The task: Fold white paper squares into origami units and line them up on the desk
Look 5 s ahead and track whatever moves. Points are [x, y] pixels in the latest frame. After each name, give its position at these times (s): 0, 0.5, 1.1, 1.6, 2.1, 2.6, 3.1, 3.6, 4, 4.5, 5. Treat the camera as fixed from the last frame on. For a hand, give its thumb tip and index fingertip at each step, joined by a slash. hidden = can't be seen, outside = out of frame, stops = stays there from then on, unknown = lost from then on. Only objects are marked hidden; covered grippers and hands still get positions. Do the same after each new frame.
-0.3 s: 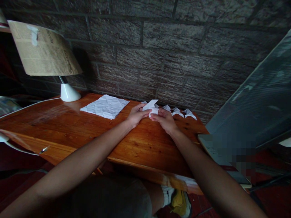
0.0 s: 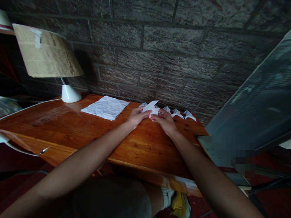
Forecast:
left hand: [153, 110]/[152, 109] [156, 112]/[153, 110] [153, 108]/[148, 103] [152, 107]/[149, 106] [153, 108]/[151, 106] [152, 107]/[152, 108] [155, 109]/[152, 110] [152, 107]/[148, 107] [153, 108]/[151, 107] [155, 111]/[152, 107] [156, 112]/[154, 109]
right hand: [150, 114]/[153, 111] [155, 108]/[155, 113] [156, 107]/[154, 111] [152, 110]/[151, 113] [151, 113]/[152, 114] [151, 113]/[153, 116] [148, 115]/[150, 114] [150, 115]/[152, 107] [154, 112]/[152, 109] [156, 108]/[156, 109] [156, 107]/[156, 108]

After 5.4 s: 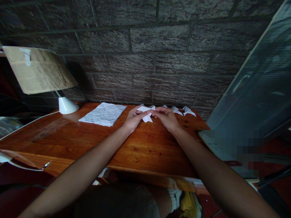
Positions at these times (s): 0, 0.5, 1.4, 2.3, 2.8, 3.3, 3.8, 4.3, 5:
folded white origami unit: [147, 113] [147, 113] [146, 116] [146, 109] [147, 107] [147, 106] [146, 108] [145, 106] [148, 108]
left hand: [151, 111]/[149, 110] [151, 111]/[147, 112] [151, 114]/[142, 102] [149, 112]/[146, 108] [149, 112]/[148, 109] [149, 113]/[148, 110] [147, 112]/[146, 111] [146, 111]/[145, 109] [149, 112]/[148, 110]
right hand: [151, 110]/[152, 114] [158, 101]/[155, 111] [150, 113]/[150, 112] [148, 113]/[152, 104] [150, 113]/[151, 110] [150, 113]/[151, 110] [148, 115]/[147, 114] [148, 117]/[144, 113] [149, 115]/[150, 112]

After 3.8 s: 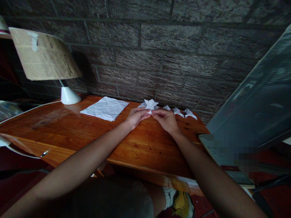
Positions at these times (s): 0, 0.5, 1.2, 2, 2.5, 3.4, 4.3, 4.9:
right hand: [152, 113]/[150, 112] [152, 115]/[148, 111] [153, 113]/[153, 111] [152, 112]/[152, 111] [151, 112]/[153, 111] [151, 112]/[153, 110] [151, 113]/[153, 110] [150, 113]/[153, 119]

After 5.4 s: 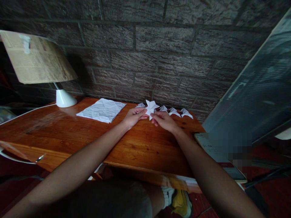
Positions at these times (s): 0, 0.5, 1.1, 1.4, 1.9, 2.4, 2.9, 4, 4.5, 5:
folded white origami unit: [151, 108] [151, 108] [151, 108] [152, 107] [150, 114] [150, 113] [150, 120] [156, 122] [174, 122] [191, 123]
left hand: [148, 111]/[149, 111] [149, 113]/[149, 112] [148, 111]/[149, 112] [149, 111]/[150, 112] [150, 110]/[149, 113] [146, 107]/[146, 111] [134, 103]/[137, 107] [149, 123]/[154, 124] [147, 122]/[153, 123] [147, 121]/[151, 121]
right hand: [148, 114]/[152, 120] [149, 113]/[154, 122] [151, 112]/[155, 121] [151, 110]/[152, 118] [151, 110]/[150, 115] [151, 108]/[150, 114] [147, 118]/[148, 116] [153, 126]/[154, 119] unknown

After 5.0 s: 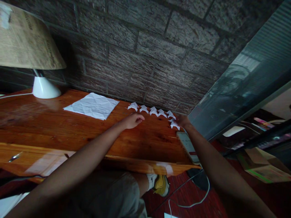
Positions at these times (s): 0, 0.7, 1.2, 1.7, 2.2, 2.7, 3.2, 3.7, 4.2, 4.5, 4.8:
creased white paper square: [92, 105] [92, 105] [80, 105] [93, 89] [143, 106] [141, 115] [138, 117] [141, 120] [137, 127] [137, 124] [135, 132]
left hand: [141, 121]/[144, 122] [109, 109]/[110, 107] [100, 110]/[98, 108] [88, 93]/[90, 90] [134, 99]/[132, 95] [134, 111]/[134, 111] [131, 115]/[131, 112] [124, 108]/[127, 106] [137, 121]/[135, 122] [139, 118]/[135, 119] [140, 118]/[137, 121]

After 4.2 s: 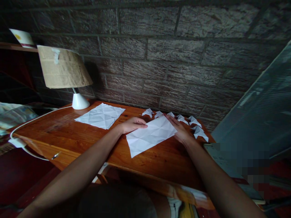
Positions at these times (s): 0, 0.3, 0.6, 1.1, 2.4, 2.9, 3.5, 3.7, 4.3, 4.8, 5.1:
creased white paper square: [151, 134] [151, 131] [150, 140] [145, 138] [144, 135] [146, 137] [146, 137] [145, 138] stops
left hand: [148, 127]/[148, 128] [151, 124]/[147, 125] [152, 124]/[150, 127] [149, 116]/[148, 120] [152, 119]/[150, 118] [151, 117]/[150, 119] [151, 117]/[149, 119] [152, 118]/[150, 119] stops
right hand: [165, 119]/[162, 118] [169, 113]/[162, 117] [161, 124]/[159, 122] [158, 121]/[159, 122] [158, 119]/[159, 121] [158, 120]/[159, 121] [158, 120]/[158, 119] stops

